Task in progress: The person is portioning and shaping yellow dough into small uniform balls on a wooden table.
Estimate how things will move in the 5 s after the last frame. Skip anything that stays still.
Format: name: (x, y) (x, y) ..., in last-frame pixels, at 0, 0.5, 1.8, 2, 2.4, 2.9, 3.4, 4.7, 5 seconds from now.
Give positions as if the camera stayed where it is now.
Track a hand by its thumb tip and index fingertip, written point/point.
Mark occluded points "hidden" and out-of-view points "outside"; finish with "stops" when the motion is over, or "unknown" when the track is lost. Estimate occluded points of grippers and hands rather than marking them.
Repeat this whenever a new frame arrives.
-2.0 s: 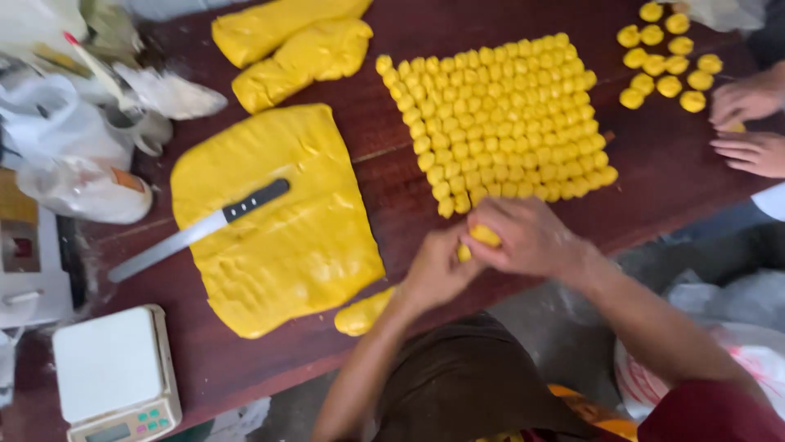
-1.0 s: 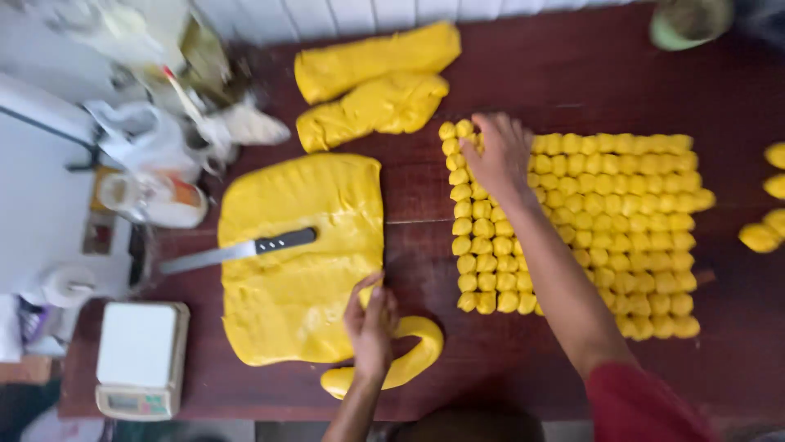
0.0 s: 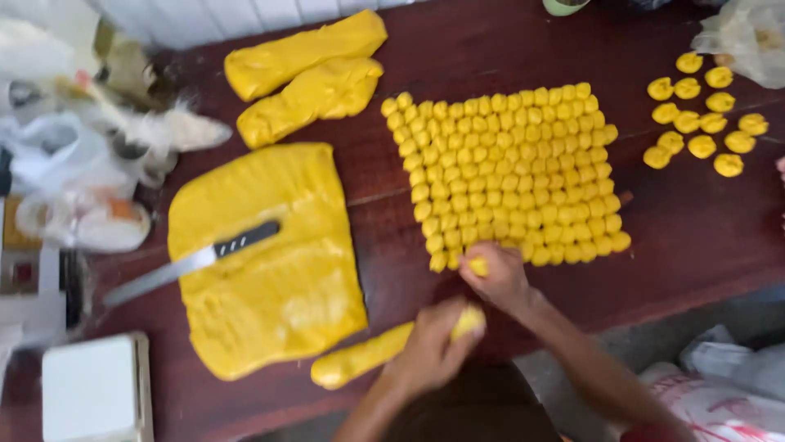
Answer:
yellow dough rope: (386, 346) (377, 325) (379, 337) (390, 302) (366, 322) (384, 343) (335, 370) (321, 363) (327, 366)
small yellow dough ball: (477, 265) (417, 101) (409, 97) stops
small yellow dough ball: hidden hidden (483, 270) (475, 188) (430, 95) (421, 94) stops
small yellow dough ball: hidden hidden hidden hidden hidden hidden (440, 311) (436, 94) (436, 94)
left hand: (479, 326)/(473, 323) (413, 282)/(416, 286) (470, 291)/(466, 284) (462, 275)/(460, 273) (410, 283)/(413, 282) (397, 282)/(393, 238) (422, 337)/(429, 322) (397, 312)/(403, 267) (409, 338)/(416, 323)
right hand: (459, 262)/(471, 255) (416, 103)/(415, 92) (453, 269)/(466, 257) (458, 185)/(469, 182) (430, 102)/(432, 92) (395, 285)/(396, 261) (415, 310)/(425, 306) (387, 293)/(396, 264) (398, 317)/(408, 309)

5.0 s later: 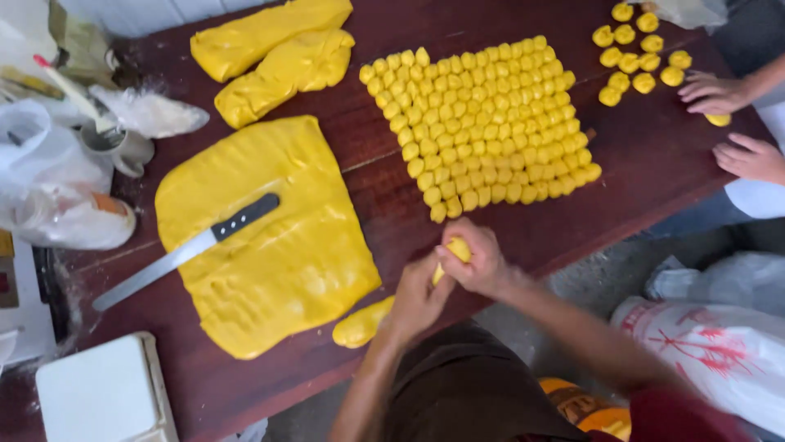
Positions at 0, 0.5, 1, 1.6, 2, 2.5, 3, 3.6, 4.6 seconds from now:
yellow dough rope: (374, 317) (405, 286) (404, 271) (360, 328) (372, 305) (378, 290) (376, 297) (411, 288) (430, 251)
small yellow dough ball: (457, 249) (451, 42) (433, 52) (433, 52) (433, 52) (433, 52) hidden hidden hidden
small yellow dough ball: hidden hidden hidden (431, 266) (476, 160) (451, 41) (441, 45) stops
small yellow dough ball: hidden hidden hidden hidden hidden hidden hidden (458, 220) (449, 45)
left hand: (450, 274)/(453, 260) (382, 248)/(387, 250) (386, 216)/(369, 203) (431, 283)/(435, 263) (418, 235)/(418, 233) (384, 238)/(387, 238) (392, 263)/(378, 224) (487, 274)/(485, 268) (411, 206)/(399, 183)
right hand: (434, 258)/(444, 248) (450, 47)/(451, 31) (446, 114)/(449, 84) (413, 272)/(421, 261) (468, 167)/(469, 156) (450, 55)/(449, 29) (392, 257)/(391, 234) (450, 212)/(458, 205) (429, 215)/(420, 192)

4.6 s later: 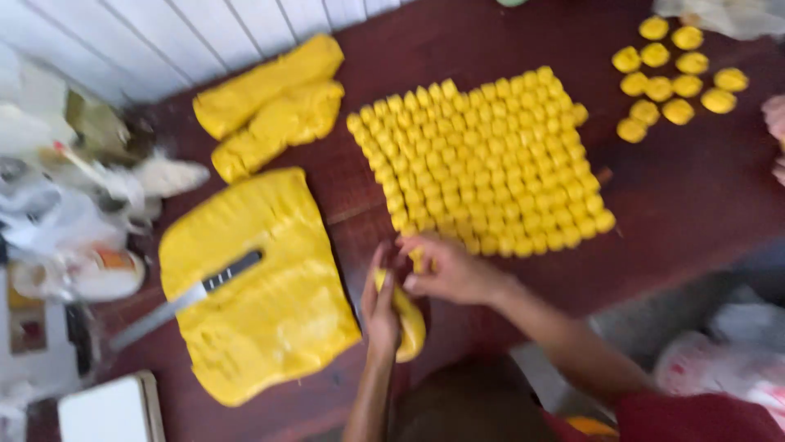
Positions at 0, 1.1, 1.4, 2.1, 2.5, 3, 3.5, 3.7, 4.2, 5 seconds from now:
yellow dough rope: (410, 322) (421, 319) (414, 318) (399, 326) (421, 322) (421, 312) (415, 307) (412, 327) (418, 334) (417, 277)
small yellow dough ball: hidden (479, 84) (468, 81) (463, 78) (463, 78) (463, 78) hidden hidden hidden hidden
small yellow dough ball: hidden hidden hidden (428, 297) (480, 233) (477, 83) (472, 75) (472, 75) (472, 75) hidden
small yellow dough ball: hidden hidden hidden hidden hidden hidden hidden (395, 349) (505, 181) (476, 77)
left hand: (391, 273)/(383, 246) (408, 294)/(415, 296) (389, 283)/(396, 280) (416, 331)/(420, 303) (419, 325)/(424, 324) (403, 291)/(410, 284) (404, 285)/(419, 262) (425, 333)/(420, 299) (424, 323)/(428, 320) (419, 270)/(416, 239)
right hand: (409, 284)/(400, 259) (480, 84)/(480, 67) (467, 88)/(474, 61) (394, 319)/(402, 307) (466, 239)/(479, 233) (478, 82)/(482, 51) (411, 293)/(415, 267) (407, 321)/(416, 305) (496, 193)/(499, 183) (419, 297)/(408, 266)

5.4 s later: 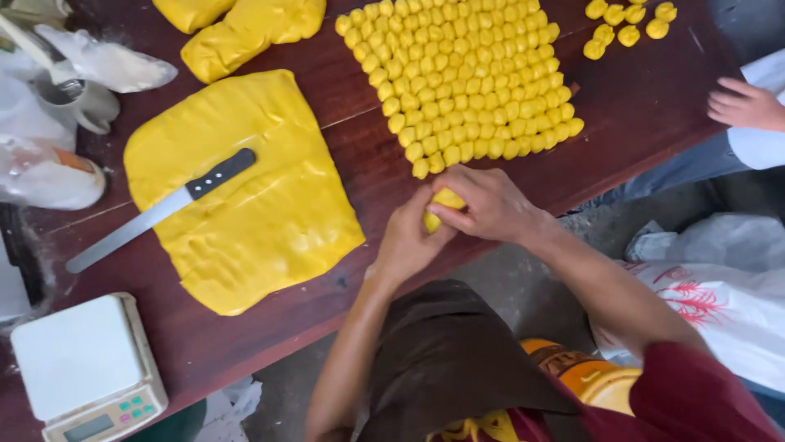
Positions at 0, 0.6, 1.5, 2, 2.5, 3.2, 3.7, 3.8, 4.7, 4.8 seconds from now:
yellow dough rope: (437, 212) (457, 194) (457, 197) (454, 221) (459, 235) (462, 245) (448, 210) (452, 220) (471, 266) (479, 267)
small yellow dough ball: (449, 198) (506, 110) outside stops
left hand: (454, 223)/(443, 188) (480, 200)/(468, 180) (449, 221)/(443, 190) (431, 243)/(429, 223) (472, 262)/(466, 225) (475, 294)/(449, 260) (421, 231)/(404, 183) (444, 258)/(423, 218) (492, 276)/(483, 245) (486, 273)/(485, 254)
right hand: (435, 210)/(439, 188) (510, 101)/(510, 88) (500, 61)/(495, 31) (473, 221)/(473, 208) (455, 265)/(460, 225) (471, 276)/(477, 232) (437, 238)/(434, 187) (469, 267)/(462, 219) (476, 266)/(483, 250) (477, 263)/(489, 250)

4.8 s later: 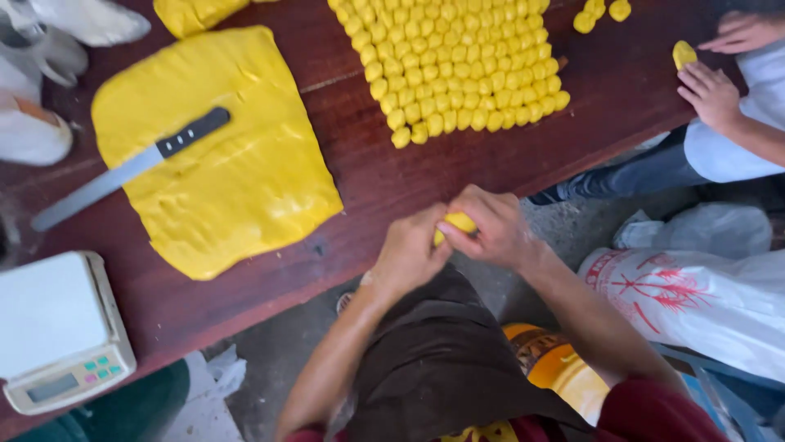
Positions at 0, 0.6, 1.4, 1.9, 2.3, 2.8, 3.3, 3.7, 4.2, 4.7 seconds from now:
yellow dough rope: (444, 231) (448, 124) (430, 91) (446, 141) (477, 95) (407, 130) (432, 124) (414, 190) (398, 133) (387, 132)
small yellow dough ball: (460, 222) outside outside outside outside hidden hidden hidden hidden hidden
small yellow dough ball: hidden hidden hidden (469, 129) (504, 73) outside hidden hidden hidden hidden
small yellow dough ball: hidden hidden hidden hidden hidden hidden hidden (432, 175) (509, 20) outside
left hand: (452, 238)/(451, 218) (461, 124)/(461, 124) (444, 91)/(423, 57) (467, 140)/(468, 118) (489, 88)/(491, 85) (406, 123)/(407, 125) (424, 125)/(408, 80) (424, 199)/(427, 181) (409, 130)/(413, 131) (390, 120)/(392, 124)
right hand: (443, 226)/(455, 213) outside (437, 118)/(426, 91) (448, 135)/(460, 120) (491, 68)/(503, 58) outside (428, 126)/(425, 105) (410, 180)/(418, 170) (513, 21)/(514, 19) outside

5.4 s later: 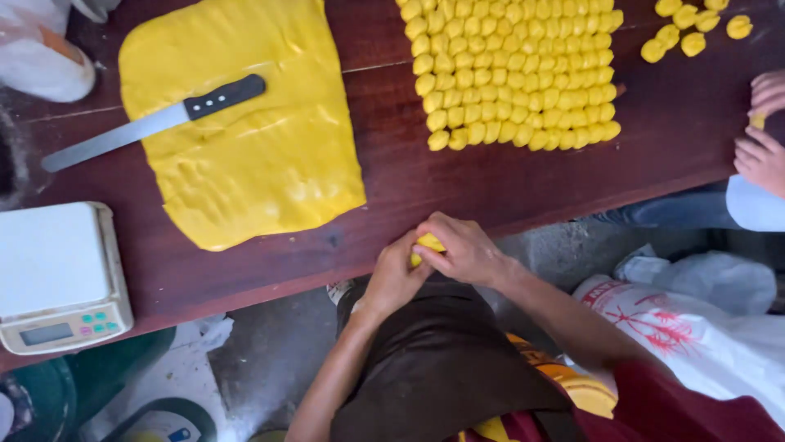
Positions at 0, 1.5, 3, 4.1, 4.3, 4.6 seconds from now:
yellow dough rope: (424, 248) (412, 189) (419, 231) (472, 248) (418, 233) (374, 253)
small yellow dough ball: hidden hidden hidden (508, 230) (496, 182) (475, 154)
left hand: (432, 261)/(432, 231) (403, 161)/(423, 145) (401, 214)/(426, 192) (480, 264)/(479, 250) (435, 243)/(429, 232) (390, 250)/(383, 242)
right hand: (418, 251)/(421, 233) (410, 208)/(416, 165) (407, 247)/(409, 220) (502, 238)/(508, 221) (490, 190)/(500, 172) (472, 157)/(482, 141)

